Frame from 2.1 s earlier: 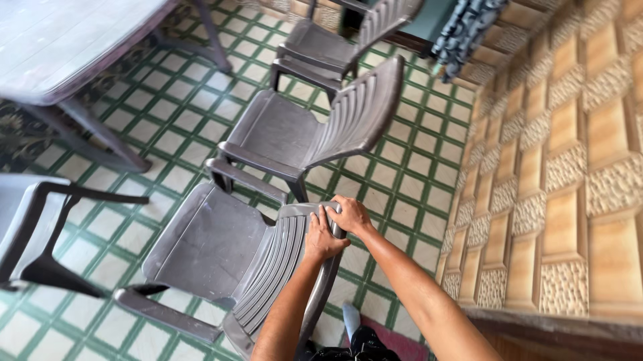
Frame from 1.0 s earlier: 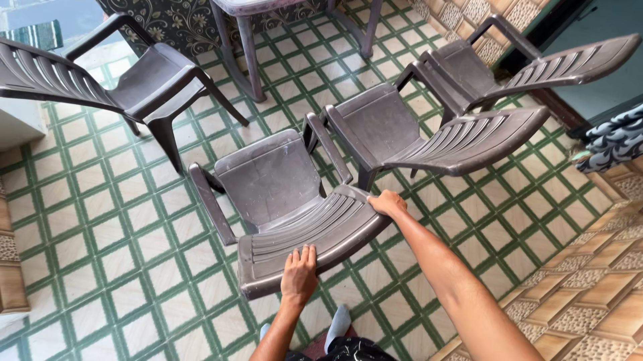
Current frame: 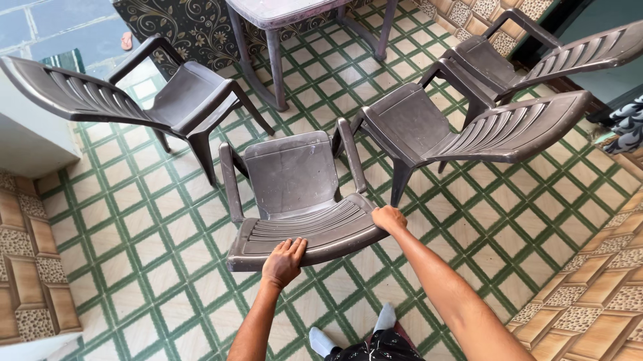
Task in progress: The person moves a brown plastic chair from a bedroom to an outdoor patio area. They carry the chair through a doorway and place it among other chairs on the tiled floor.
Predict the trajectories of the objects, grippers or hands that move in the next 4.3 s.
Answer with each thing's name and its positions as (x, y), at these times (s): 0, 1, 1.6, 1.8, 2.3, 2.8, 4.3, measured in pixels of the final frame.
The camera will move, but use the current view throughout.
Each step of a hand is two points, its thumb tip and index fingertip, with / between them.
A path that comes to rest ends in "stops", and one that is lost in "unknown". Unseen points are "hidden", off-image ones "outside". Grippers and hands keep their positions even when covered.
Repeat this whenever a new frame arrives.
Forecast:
brown plastic armchair: (297, 201) (290, 200) (276, 197) (272, 197) (276, 185) (275, 179) (269, 175)
left hand: (295, 260)/(303, 238) (283, 257)/(283, 236) (245, 256)/(248, 235) (233, 254)/(237, 233) (221, 229)/(224, 213) (222, 225)/(226, 203) (215, 208)/(216, 192)
right hand: (377, 208)/(384, 213) (338, 257)/(338, 221) (292, 264)/(306, 229) (276, 267)/(295, 230) (256, 251)/(283, 221) (254, 242)/(283, 212) (238, 229)/(266, 203)

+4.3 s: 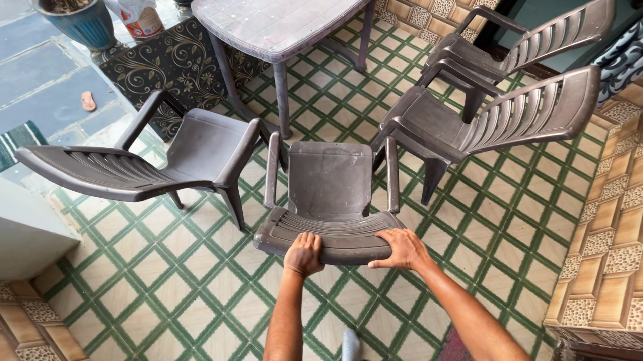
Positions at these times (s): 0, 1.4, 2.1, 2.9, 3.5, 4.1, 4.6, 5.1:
brown plastic armchair: (186, 162) (186, 162) (186, 162) (182, 165) (175, 155) (170, 150) (170, 140) (172, 136)
left hand: (319, 253)/(315, 237) (227, 248)/(232, 235) (134, 206)/(123, 186) (107, 178)/(49, 185) (84, 162)/(29, 160) (74, 151)/(30, 143) (76, 137)/(39, 132) (80, 131)/(45, 126)
right hand: (370, 267)/(379, 233) (284, 220)/(290, 220) (168, 210)/(176, 196) (160, 185)/(173, 192) (131, 169)/(142, 166) (106, 163)/(117, 164) (88, 149)/(106, 147) (94, 144)/(112, 143)

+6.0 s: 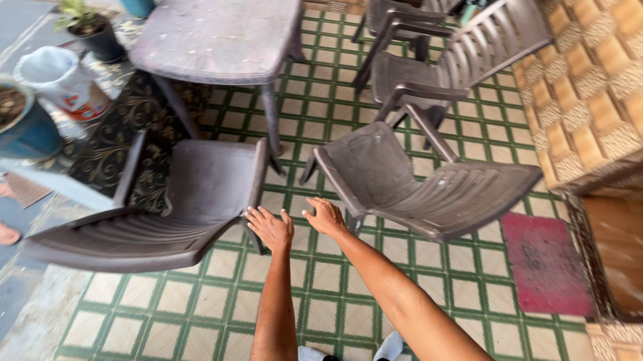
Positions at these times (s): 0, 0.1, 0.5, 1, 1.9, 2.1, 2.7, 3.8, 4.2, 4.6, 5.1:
brown plastic armchair: (402, 191) (402, 191) (402, 191) (394, 185) (390, 189) (384, 189) (374, 190) (363, 200) (362, 200) (359, 196) (350, 197)
left hand: (282, 210)/(258, 207) (317, 208)/(293, 203) (426, 206)/(404, 191) (454, 214)/(438, 203) (436, 215)/(430, 219) (431, 216)/(424, 222) (420, 223)/(409, 230) (427, 236)/(411, 247) (428, 230)/(414, 238) (413, 225)/(402, 235) (455, 208)/(440, 215)
right hand: (304, 212)/(309, 198) (332, 209)/(337, 195) (425, 204)/(428, 194) (471, 204)/(480, 194) (494, 217)/(479, 196) (489, 211)/(474, 195) (473, 219)/(457, 203) (472, 221)/(452, 211) (468, 223)/(450, 209) (463, 227)/(448, 206) (485, 216)/(473, 192)

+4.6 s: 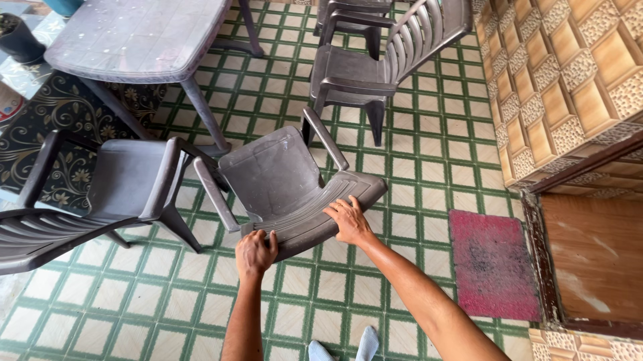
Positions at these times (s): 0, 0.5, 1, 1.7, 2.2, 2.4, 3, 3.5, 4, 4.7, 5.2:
brown plastic armchair: (286, 196) (295, 194) (258, 204) stops
brown plastic armchair: (374, 72) (374, 72) (374, 72) (374, 72) (374, 72) (374, 72) (374, 72) (378, 67) (375, 69) (361, 65) (354, 62)
left hand: (272, 230)/(264, 240) (331, 211)/(322, 219) (391, 181)/(373, 177) (408, 146)/(392, 141) (416, 121)/(399, 115) (425, 108)/(408, 104) (462, 62)/(446, 54) (460, 40)/(446, 27) (447, 43)/(434, 36) (433, 38)/(425, 34) (420, 37)/(412, 32)
right hand: (339, 232)/(326, 210) (364, 220)/(349, 195) (415, 204)/(396, 173) (441, 148)/(430, 121) (449, 115)/(439, 91) (460, 98)/(449, 76) (480, 62)/(471, 40) (475, 26)/(468, 3) (457, 17)/(445, 2) (439, 14)/(426, 5) (431, 13)/(417, 0)

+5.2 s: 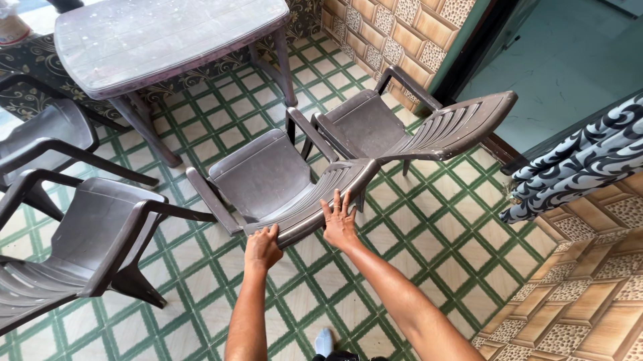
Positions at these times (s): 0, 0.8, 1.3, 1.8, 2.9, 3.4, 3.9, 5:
brown plastic armchair: (394, 132) (394, 132) (394, 132) (389, 135) (394, 104) (397, 97) (403, 90) (417, 83)
left hand: (272, 245)/(274, 230) (392, 188)/(395, 159) (448, 171)/(435, 145) (440, 165)/(433, 147) (439, 125)/(434, 109) (438, 117)/(432, 102) (437, 115)/(430, 100) (398, 160)/(378, 139)
right hand: (329, 226)/(323, 198) (425, 179)/(433, 145) (471, 153)/(489, 126) (473, 147)/(459, 127) (465, 106)/(451, 96) (461, 100)/(448, 88) (460, 96)/(446, 85) (403, 122)/(392, 119)

